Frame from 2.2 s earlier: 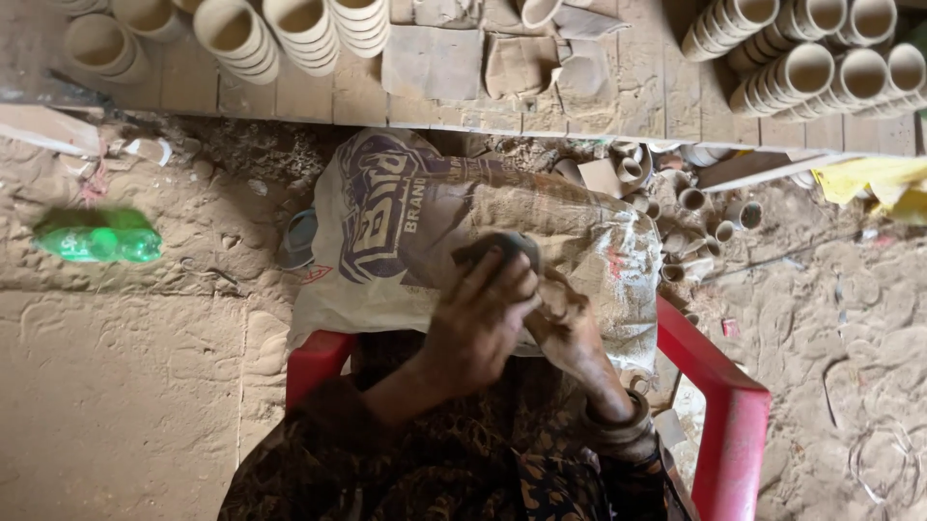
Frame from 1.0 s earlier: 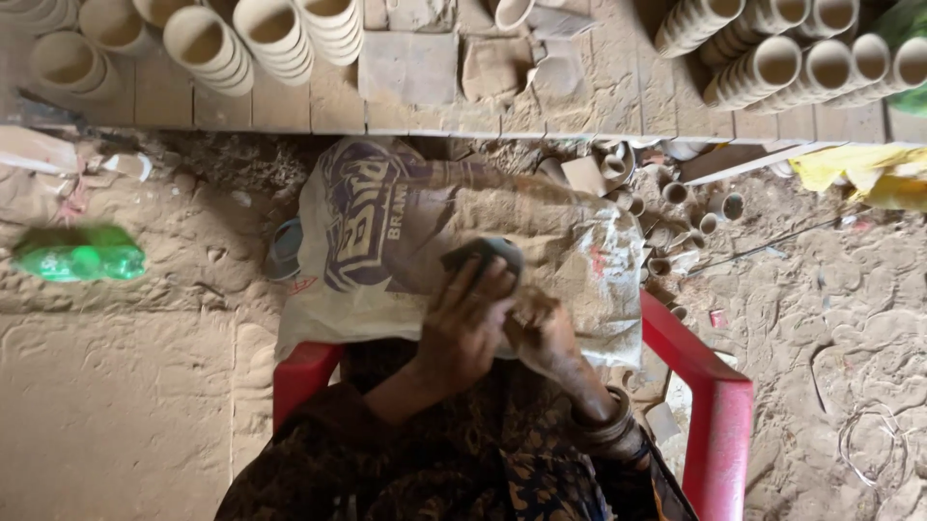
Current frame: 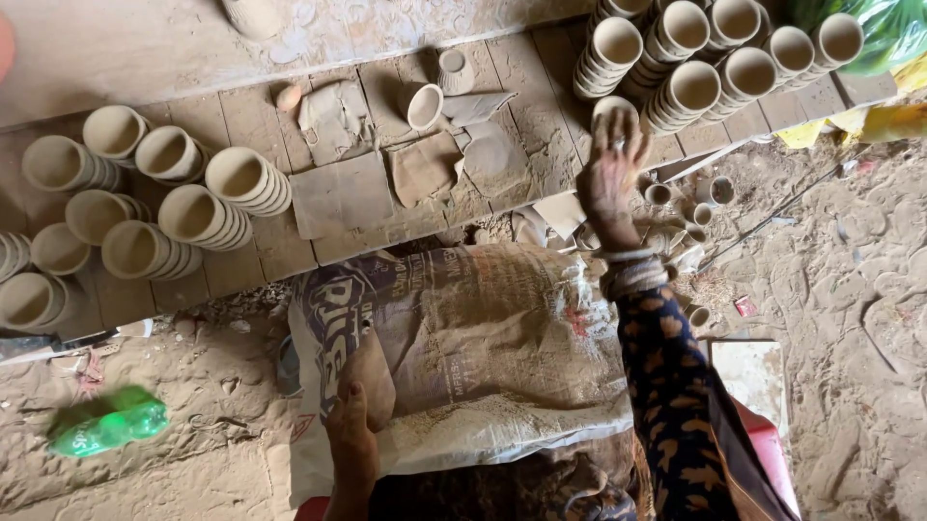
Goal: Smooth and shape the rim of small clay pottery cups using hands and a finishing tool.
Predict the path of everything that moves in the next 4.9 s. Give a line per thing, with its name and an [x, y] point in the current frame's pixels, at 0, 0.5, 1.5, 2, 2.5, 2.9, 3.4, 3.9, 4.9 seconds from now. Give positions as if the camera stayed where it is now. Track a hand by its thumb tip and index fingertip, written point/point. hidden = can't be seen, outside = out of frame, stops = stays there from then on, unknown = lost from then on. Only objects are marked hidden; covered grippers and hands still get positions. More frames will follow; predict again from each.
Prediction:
small ribbed clay cup: [614, 119] [609, 142] stops
small ribbed clay cup: [423, 106] [423, 106] [423, 106] [423, 106] [423, 106] [414, 113] [439, 250] [439, 363] [413, 409]
curved sandpaper piece: [368, 379] [276, 338] [541, 268] [442, 350] [385, 347] [378, 346] [371, 345] [383, 353] [379, 362]
left hand: [358, 396]/[360, 376] [255, 368]/[281, 335] [537, 277]/[548, 235] [431, 349]/[438, 324] [376, 349]/[386, 323] [380, 384]/[380, 340] [359, 343]/[369, 317] [361, 366]/[373, 347] [349, 388]/[376, 359]
right hand: [601, 157]/[602, 131] [402, 349]/[414, 313] [569, 453]/[509, 445] outside/[454, 491] [453, 220]/[440, 195] [399, 112]/[410, 98] [507, 226]/[480, 239] [491, 315]/[446, 316] [430, 418]/[438, 349]

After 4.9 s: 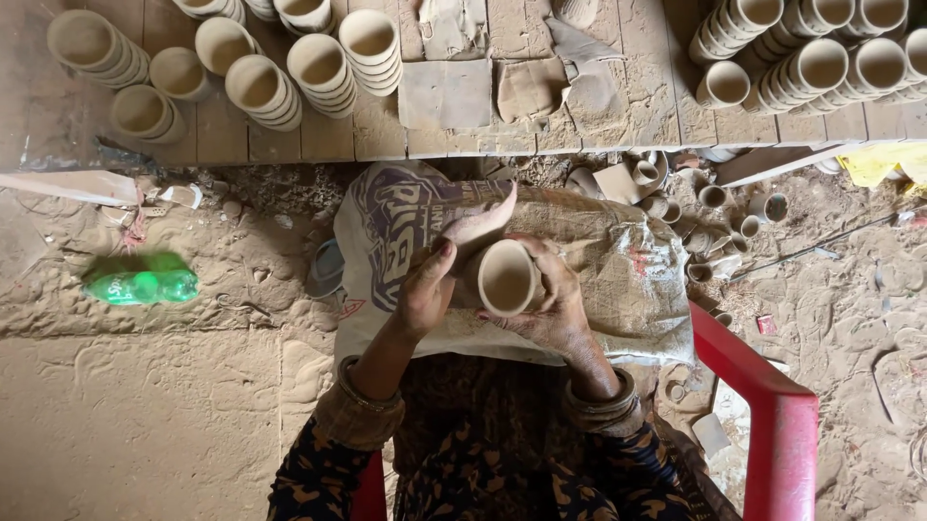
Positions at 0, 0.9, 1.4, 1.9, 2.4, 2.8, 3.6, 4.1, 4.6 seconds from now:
small ribbed clay cup: [507, 276] [584, 273] [580, 287] [556, 294] [535, 299] [535, 302] hidden hidden hidden
curved sandpaper piece: [475, 232] [464, 244] [515, 262] [524, 277] [524, 265] [523, 277] [523, 347] [488, 303] hidden
left hand: [442, 249]/[472, 230] [422, 233]/[454, 210] [509, 304]/[529, 269] [552, 331]/[574, 284] [538, 317]/[548, 262] [499, 296]/[532, 279] [529, 377]/[554, 307] [481, 290]/[499, 264] [525, 309]/[532, 277]
right hand: [494, 308]/[528, 238] [564, 321]/[594, 240] [611, 245]/[557, 273] [556, 265]/[525, 260] [544, 265]/[514, 264] [551, 266]/[514, 280] [503, 303]/[492, 317] [489, 302]/[486, 296] [498, 305]/[508, 281]

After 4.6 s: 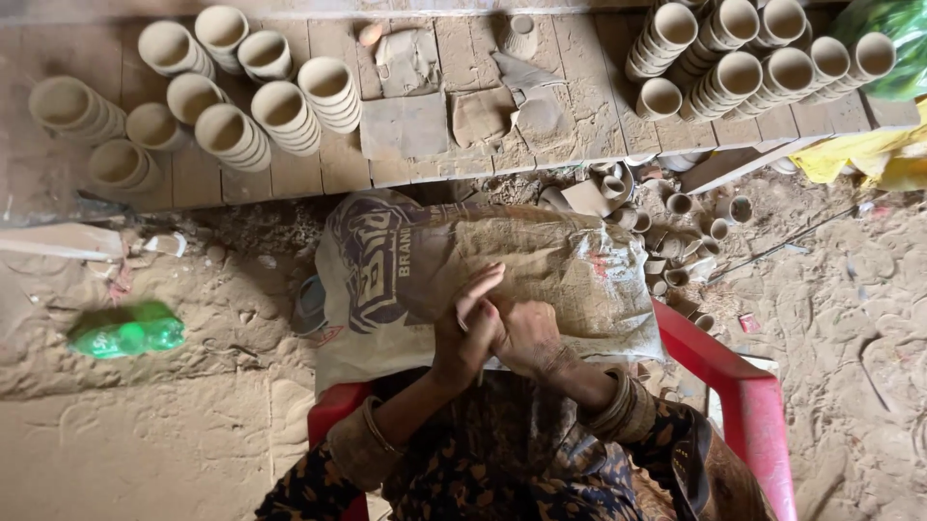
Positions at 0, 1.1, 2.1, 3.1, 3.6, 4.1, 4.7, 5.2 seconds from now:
small ribbed clay cup: hidden hidden hidden [517, 301] [492, 323] [448, 334] [455, 328] [461, 322]
curved sandpaper piece: hidden hidden hidden [438, 281] [444, 310] [452, 308] [440, 301] [430, 296]
left hand: [494, 317]/[496, 286] [478, 316]/[488, 285] [470, 314]/[481, 285] [419, 308]/[442, 242] [475, 354]/[482, 295] [442, 309]/[443, 275] [465, 308]/[473, 288] [425, 276]/[460, 247]
right hand: [474, 319]/[483, 296] [450, 322]/[457, 311] [450, 314]/[456, 290] [538, 261]/[496, 271] [538, 271]/[484, 293] [445, 319]/[445, 303] [447, 315]/[452, 312] [476, 293]/[452, 306]

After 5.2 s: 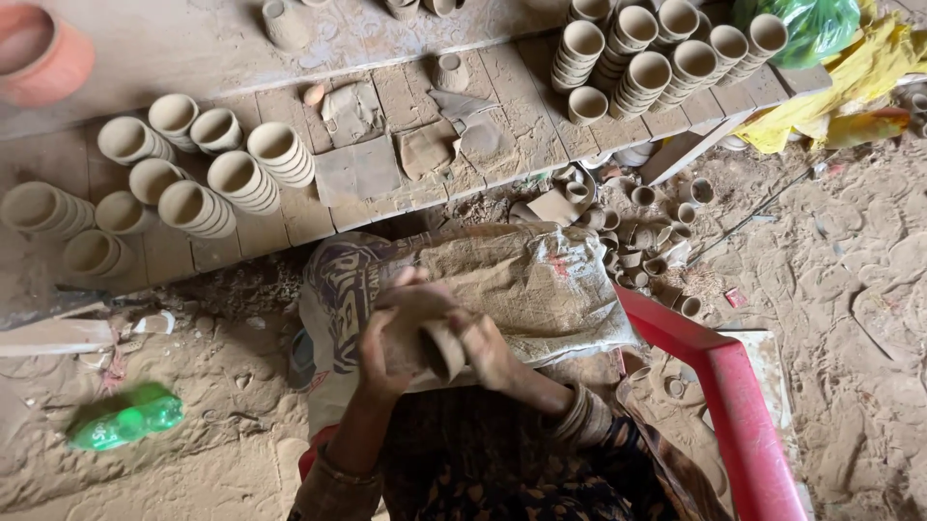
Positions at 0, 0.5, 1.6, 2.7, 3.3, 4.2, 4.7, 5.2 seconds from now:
small ribbed clay cup: [443, 349] [469, 329] [468, 325] [493, 343] [503, 292] [595, 329] [627, 353] [600, 229]
curved sandpaper piece: [408, 329] [444, 323] [436, 321] [474, 363] [477, 324] [401, 345] [387, 429] hidden
white sack with purple print: [461, 316] [461, 316] [461, 316] [461, 316] [461, 316] [461, 316] [461, 303] [447, 252]
left hand: [398, 310]/[430, 277] [471, 355]/[463, 313] [457, 349]/[464, 316] [491, 367]/[476, 336] [485, 331]/[495, 310] [404, 363]/[410, 336] [374, 450]/[401, 417] [315, 315]/[324, 278]
right hand: [452, 318]/[434, 335] [471, 303]/[453, 304] [483, 285]/[456, 301] [483, 312]/[473, 314] [509, 268]/[495, 265] [614, 295]/[580, 304] [633, 322]/[596, 317] [615, 197]/[586, 203]

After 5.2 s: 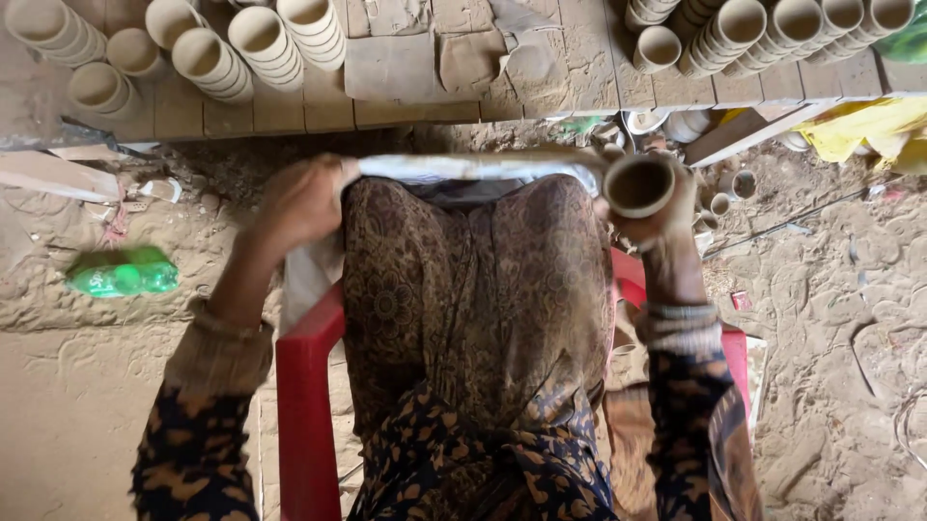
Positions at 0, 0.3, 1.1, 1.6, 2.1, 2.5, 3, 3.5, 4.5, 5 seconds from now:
small ribbed clay cup: [639, 187] [638, 130] [628, 176] [626, 183] [708, 300] [670, 408] [641, 431] [632, 446] [620, 236] [609, 246]
curved sandpaper piece: hidden hidden [306, 165] [309, 147] [301, 249] [329, 363] [326, 341] [323, 321] [486, 220] [585, 234]
white sack with purple print: [471, 171] [466, 138] [459, 175] [458, 166] [480, 218] [465, 263] [449, 273] [456, 276] [464, 278] [464, 278]
left hand: [324, 207]/[340, 173] [322, 144]/[338, 122] [349, 182]/[358, 175] [355, 178]/[362, 173] [368, 278]/[350, 259] [370, 388]/[376, 375] [369, 433]/[398, 430] [343, 337]/[358, 321] [506, 263]/[524, 232] [572, 262]/[611, 261]
right hand: [666, 155]/[632, 155] [660, 97]/[611, 108] [650, 140]/[616, 139] [619, 162]/[616, 149] [729, 267]/[673, 252] [685, 371]/[649, 344] [639, 396]/[612, 391] [618, 417]/[610, 417] [637, 181]/[590, 237] [627, 199]/[571, 219]

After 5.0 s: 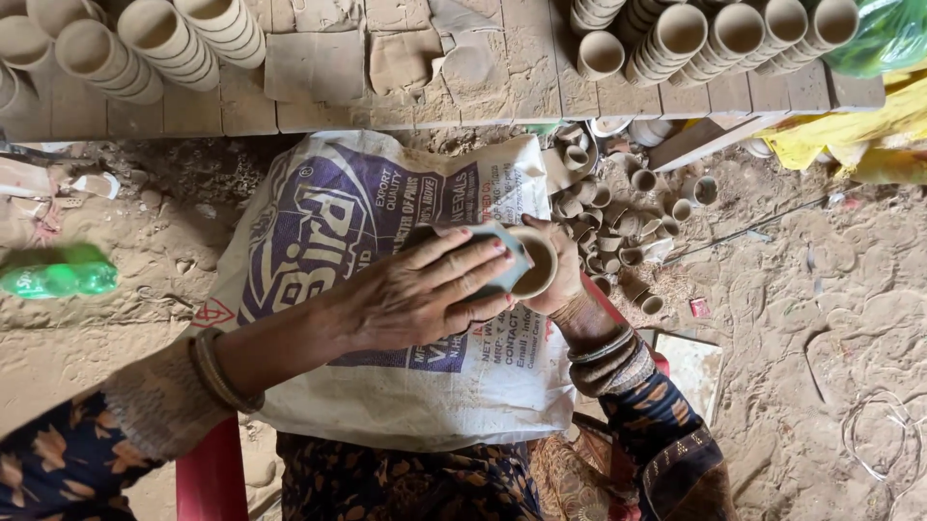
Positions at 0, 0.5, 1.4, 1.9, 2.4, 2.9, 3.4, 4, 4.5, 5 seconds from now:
small ribbed clay cup: [529, 263] [510, 265] [502, 279] [525, 268] [519, 275] [511, 271] [555, 259] [538, 275] [508, 286] [507, 277]
curved sandpaper piece: [485, 259] [488, 284] [478, 277] [494, 287] [507, 305] [483, 286] [385, 260] [504, 280] [480, 284] [479, 269]
left hand: [473, 288]/[509, 289] [502, 297]/[507, 290] [492, 292]/[498, 287] [517, 309]/[524, 292] [520, 319]/[516, 295] [509, 313]/[514, 296] [373, 281]/[380, 285] [500, 313]/[530, 298] [497, 317]/[508, 307] [497, 306]/[508, 296]
right hand: [546, 215]/[491, 235] [513, 240]/[500, 225] [500, 257]/[492, 245] [542, 247]/[522, 235] [533, 257]/[515, 240] [500, 257]/[501, 239] [584, 227]/[526, 235] [552, 239]/[507, 245] [494, 275]/[491, 263] [495, 274]/[503, 249]

